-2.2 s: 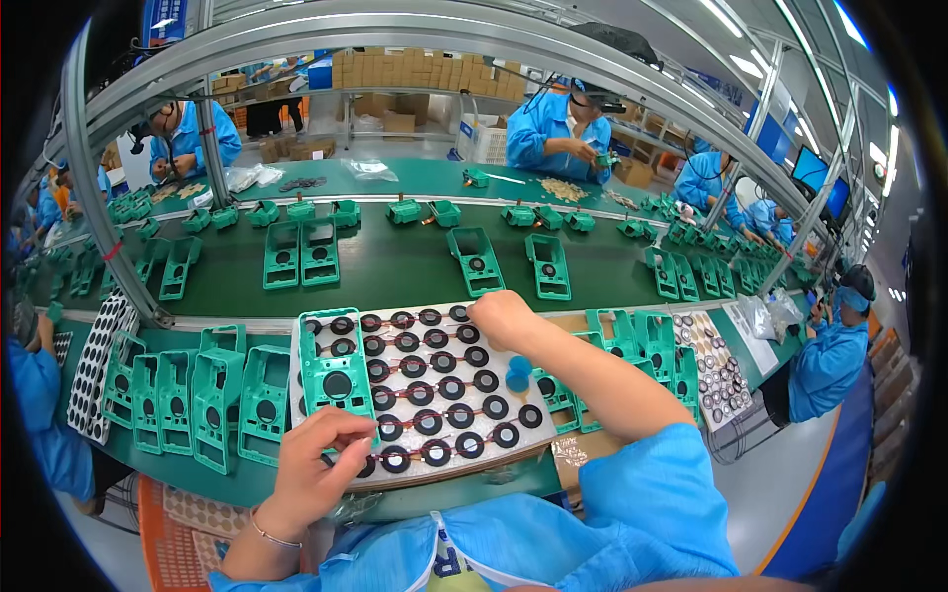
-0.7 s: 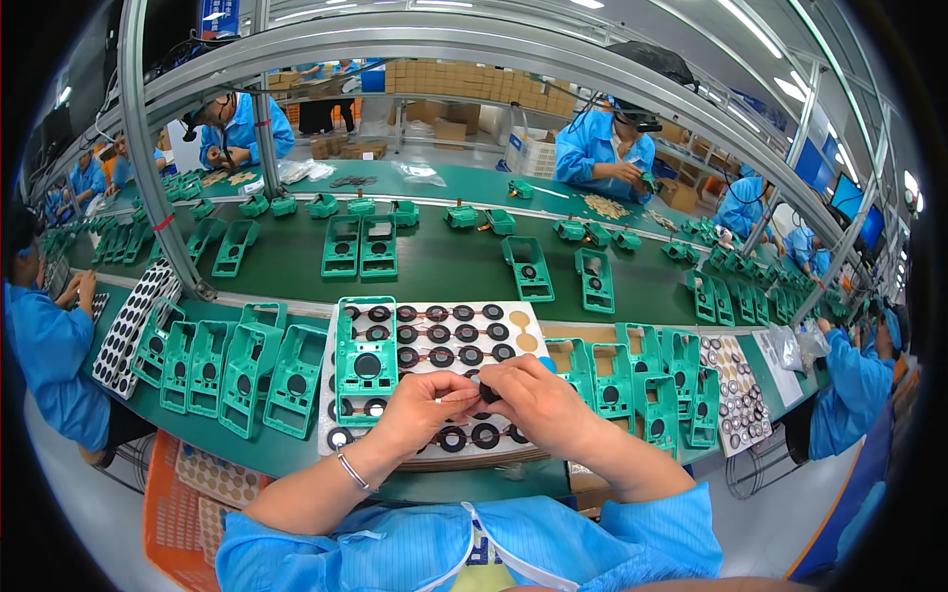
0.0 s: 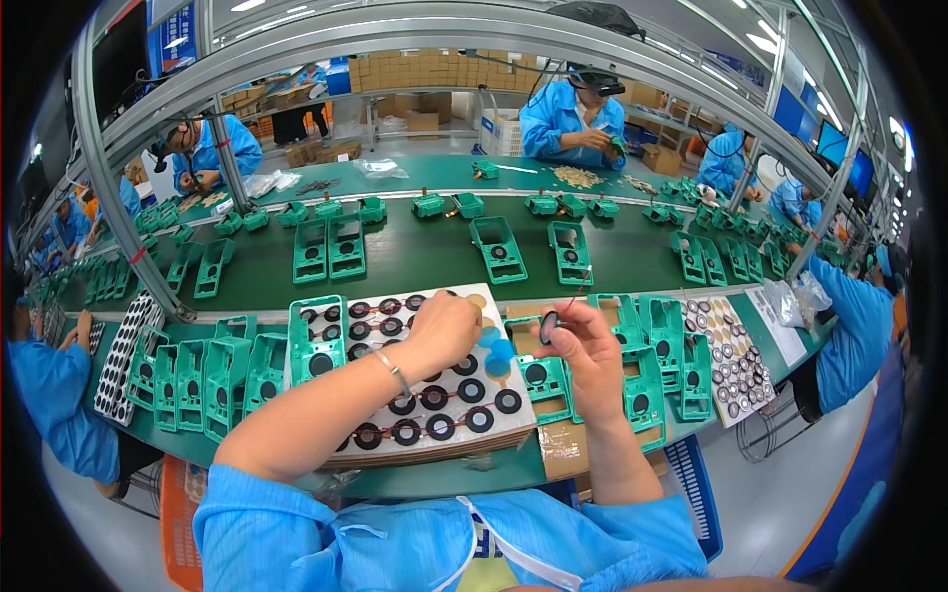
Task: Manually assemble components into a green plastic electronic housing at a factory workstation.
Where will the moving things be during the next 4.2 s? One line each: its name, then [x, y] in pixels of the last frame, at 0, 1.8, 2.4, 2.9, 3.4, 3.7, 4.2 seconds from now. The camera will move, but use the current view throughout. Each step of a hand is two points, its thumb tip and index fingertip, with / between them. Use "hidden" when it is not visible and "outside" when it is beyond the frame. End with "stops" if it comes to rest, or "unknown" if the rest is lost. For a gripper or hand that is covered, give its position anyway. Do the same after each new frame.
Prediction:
green plastic housing: [317, 349] [312, 362] [317, 365] [318, 365] [304, 353] [317, 344] [477, 240]
round black speaker with wires: [550, 327] [325, 370] [329, 377] [331, 377] [322, 366] [335, 363] [480, 239]
left hand: [472, 326]/[472, 327] [305, 385]/[306, 386] [309, 396]/[315, 386] [311, 397]/[314, 388] [302, 397]/[303, 380] [318, 400]/[316, 378] [290, 398]/[288, 377]
right hand: [556, 332]/[556, 305] [346, 388]/[314, 365] [351, 393]/[313, 370] [358, 396]/[318, 372] [335, 356]/[340, 307] [315, 365]/[317, 346] [471, 234]/[479, 234]

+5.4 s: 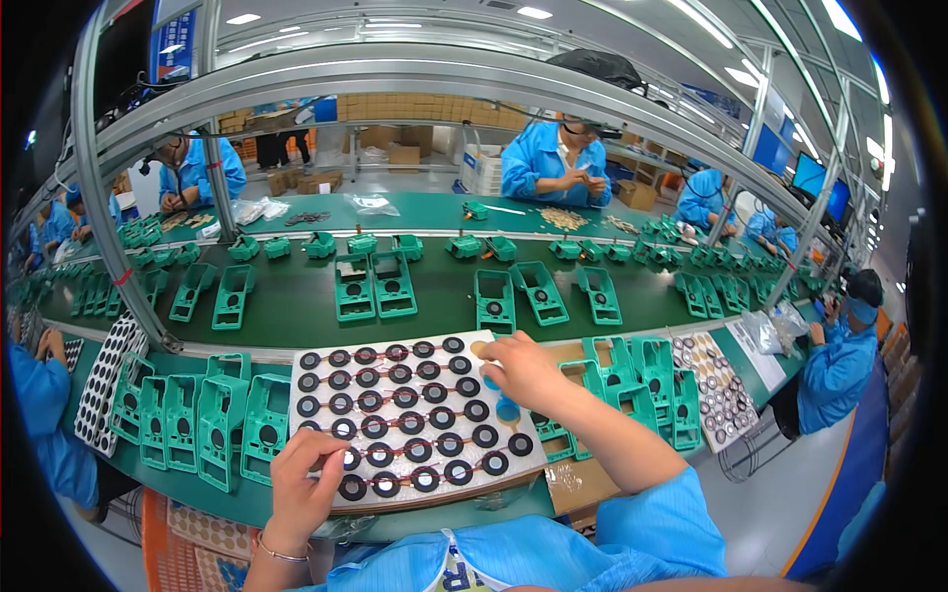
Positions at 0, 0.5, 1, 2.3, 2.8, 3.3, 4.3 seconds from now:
green plastic housing: [393, 284] [393, 284] [393, 284] [393, 284] [393, 284] [393, 284] [389, 310]
round black speaker with wires: [453, 345] [464, 352] [476, 359] [472, 362] [537, 300] [524, 303] [514, 309]
left hand: [339, 456]/[344, 450] [410, 395]/[409, 386] [458, 351]/[470, 342] [456, 371]/[459, 372] [453, 354]/[454, 357] [427, 289]/[427, 286] [389, 305]/[376, 295]
right hand: [488, 368]/[484, 354] [448, 353]/[448, 352] [466, 367]/[465, 351] [468, 380]/[465, 347] [531, 316]/[534, 288] [521, 321]/[523, 290] [510, 323]/[517, 294]

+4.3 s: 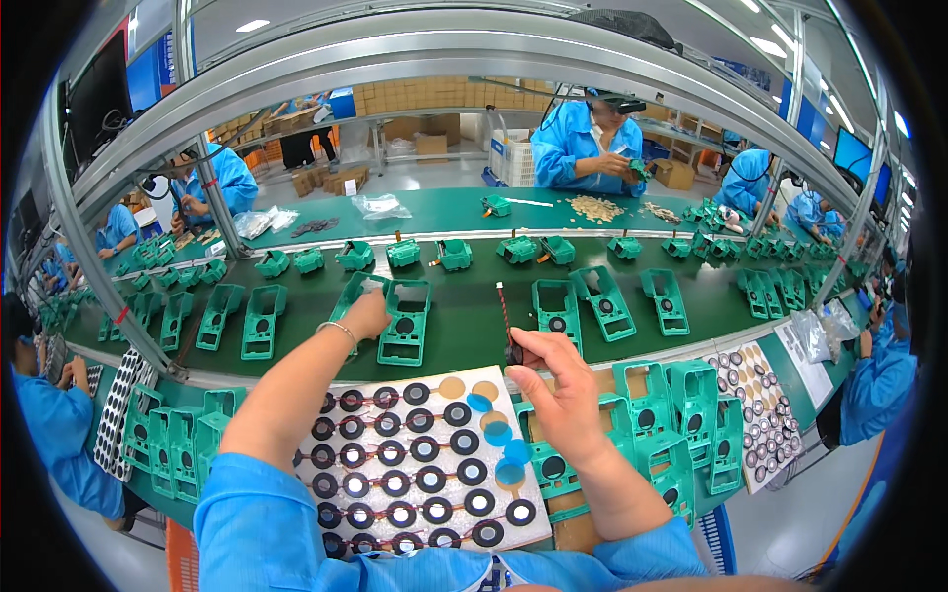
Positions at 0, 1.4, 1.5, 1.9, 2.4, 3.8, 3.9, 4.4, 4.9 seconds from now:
green plastic housing: [404, 321] [472, 369] [467, 368] [472, 358] [500, 301] [514, 324] stops
round black speaker with wires: [514, 355] [462, 386] [454, 383] [464, 379] [497, 306] [544, 336] stops
round black speaker with wires: [458, 414] [458, 414] [458, 414] [458, 414] [458, 414] [468, 386] [469, 388] [466, 393] [522, 339]
left hand: [394, 324]/[381, 313] [455, 395]/[453, 375] [453, 394]/[451, 373] [462, 397]/[454, 369] [432, 373]/[431, 365] [443, 387]/[449, 385] [446, 391]/[452, 389] [448, 396]/[449, 399] [438, 405]/[439, 404]
right hand: [508, 373]/[518, 336] [484, 397]/[470, 377] [483, 400]/[468, 378] [495, 369]/[503, 348] [497, 295]/[501, 303] [473, 406]/[459, 366] [473, 409]/[457, 369] [473, 410]/[452, 376] [514, 364]/[512, 324]

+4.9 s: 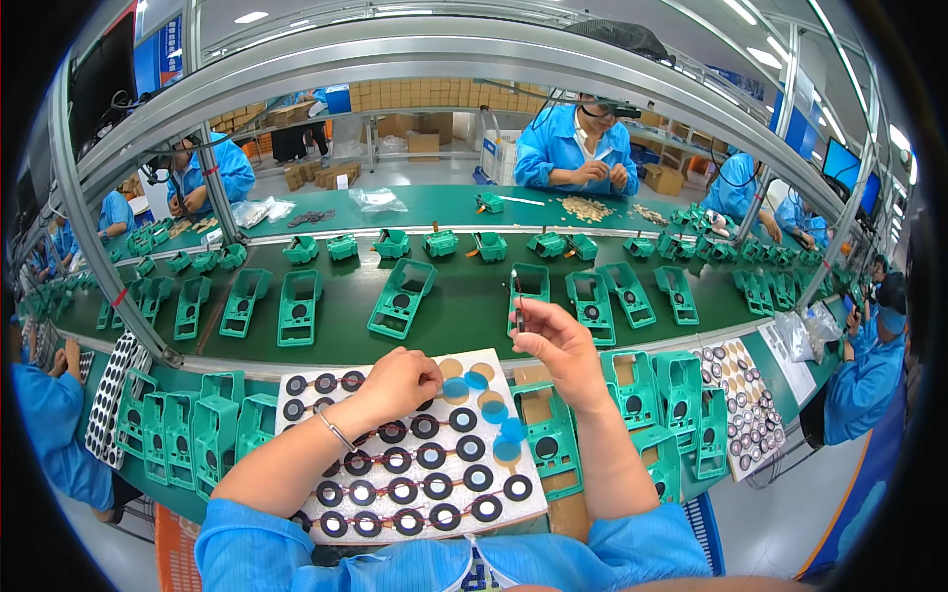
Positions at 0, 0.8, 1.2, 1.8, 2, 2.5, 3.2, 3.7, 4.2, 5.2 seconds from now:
green plastic housing: [401, 297] [401, 297] [426, 297] [451, 359] [456, 363] [437, 354] [464, 300] [511, 292] [532, 306] [532, 306]
round black speaker with wires: [520, 321] [515, 320] [506, 325] [458, 356] [462, 360] [449, 356] [479, 307] [513, 293] [531, 313] [531, 313]
round black speaker with wires: [462, 419] [462, 419] [462, 419] [462, 419] [462, 419] [462, 419] [462, 419] [462, 419] [462, 419] [481, 384]
left hand: [438, 386]/[438, 386] [382, 300]/[371, 294] [406, 309]/[402, 307] [443, 373]/[439, 357] [446, 376]/[442, 358] [443, 376]/[440, 355] [443, 342]/[433, 312] [444, 392]/[446, 386] [456, 421]/[455, 412] [460, 382]/[463, 384]
right hand: [513, 344]/[510, 307] [510, 337]/[513, 305] [499, 343]/[504, 312] [473, 372]/[462, 351] [474, 375]/[460, 355] [470, 371]/[460, 349] [496, 301]/[492, 288] [515, 290]/[531, 289] [481, 386]/[483, 364] [480, 405]/[468, 370]

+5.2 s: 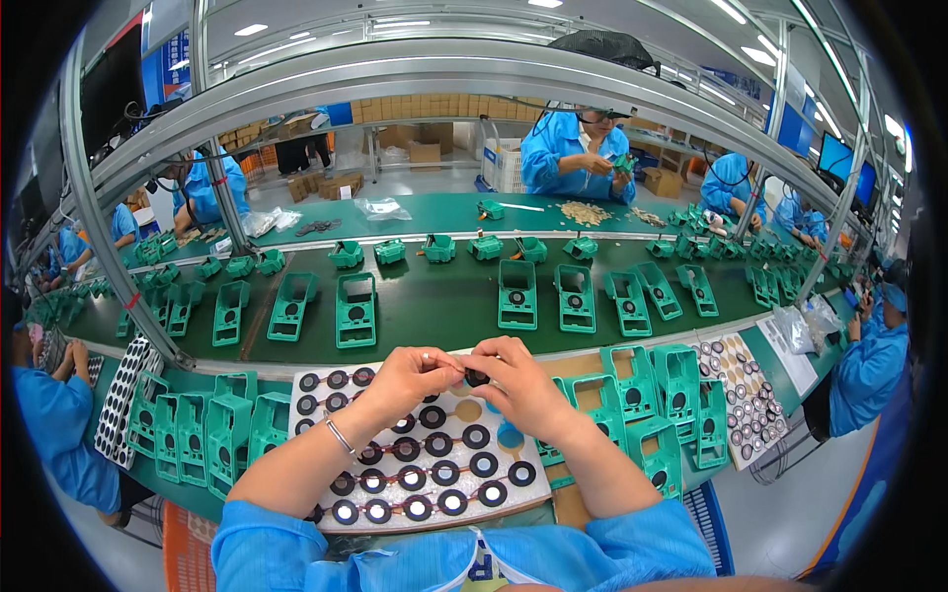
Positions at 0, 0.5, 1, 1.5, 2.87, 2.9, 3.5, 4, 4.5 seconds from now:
green plastic housing: [355, 309] [355, 309] [355, 309] [355, 309] [458, 364] [457, 364] [469, 355] [429, 301] [448, 307]
round black speaker with wires: [477, 374] [516, 327] [501, 338] [520, 333] [458, 373] [458, 373] [472, 373] [425, 302] [448, 310]
left hand: [458, 374]/[461, 376] [451, 386]/[452, 389] [439, 382]/[441, 379] [372, 315]/[348, 320] [450, 394]/[460, 370] [451, 395]/[460, 370] [456, 408]/[457, 378] [412, 305]/[411, 312] [455, 438]/[452, 427]
right hand: [477, 395]/[465, 361] [510, 345]/[510, 314] [500, 357]/[496, 323] [517, 344]/[513, 318] [477, 391]/[460, 374] [477, 391]/[461, 374] [475, 378]/[469, 368] [515, 333]/[526, 312] [490, 374]/[491, 366]

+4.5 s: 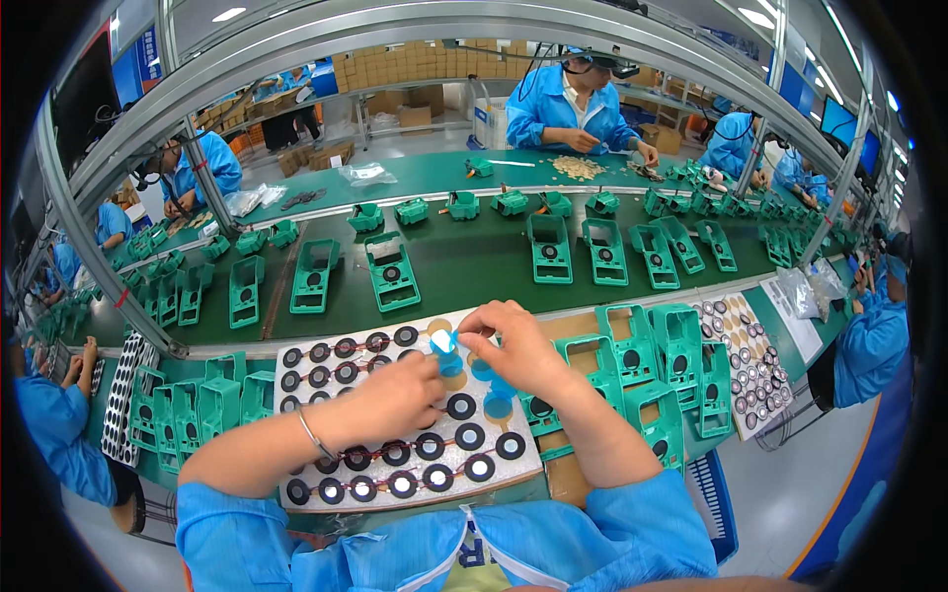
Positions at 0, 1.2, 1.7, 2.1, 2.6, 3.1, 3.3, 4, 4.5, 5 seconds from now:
green plastic housing: [314, 275] [314, 275] [314, 275] [314, 275] [341, 271] [368, 256] [424, 308] [430, 321] [440, 313] [506, 258]
round black speaker with wires: [461, 406] [448, 349] [460, 328] [490, 291] [490, 292] [477, 304] [455, 315] [439, 329] [447, 328] [509, 261]
left hand: [436, 408]/[433, 395] [425, 351]/[434, 353] [426, 353]/[429, 359] [431, 354]/[426, 355] [333, 284]/[317, 282] [362, 276]/[359, 275] [410, 333]/[414, 315] [432, 358]/[432, 335] [437, 354]/[435, 325] [395, 314]/[396, 304]
right hand: [469, 339]/[470, 329] [456, 372]/[440, 335] [468, 346]/[458, 311] [491, 311]/[491, 277] [490, 309]/[495, 277] [478, 322]/[482, 294] [462, 339]/[457, 314] [455, 352]/[437, 330] [453, 325]/[456, 303] [508, 253]/[510, 257]

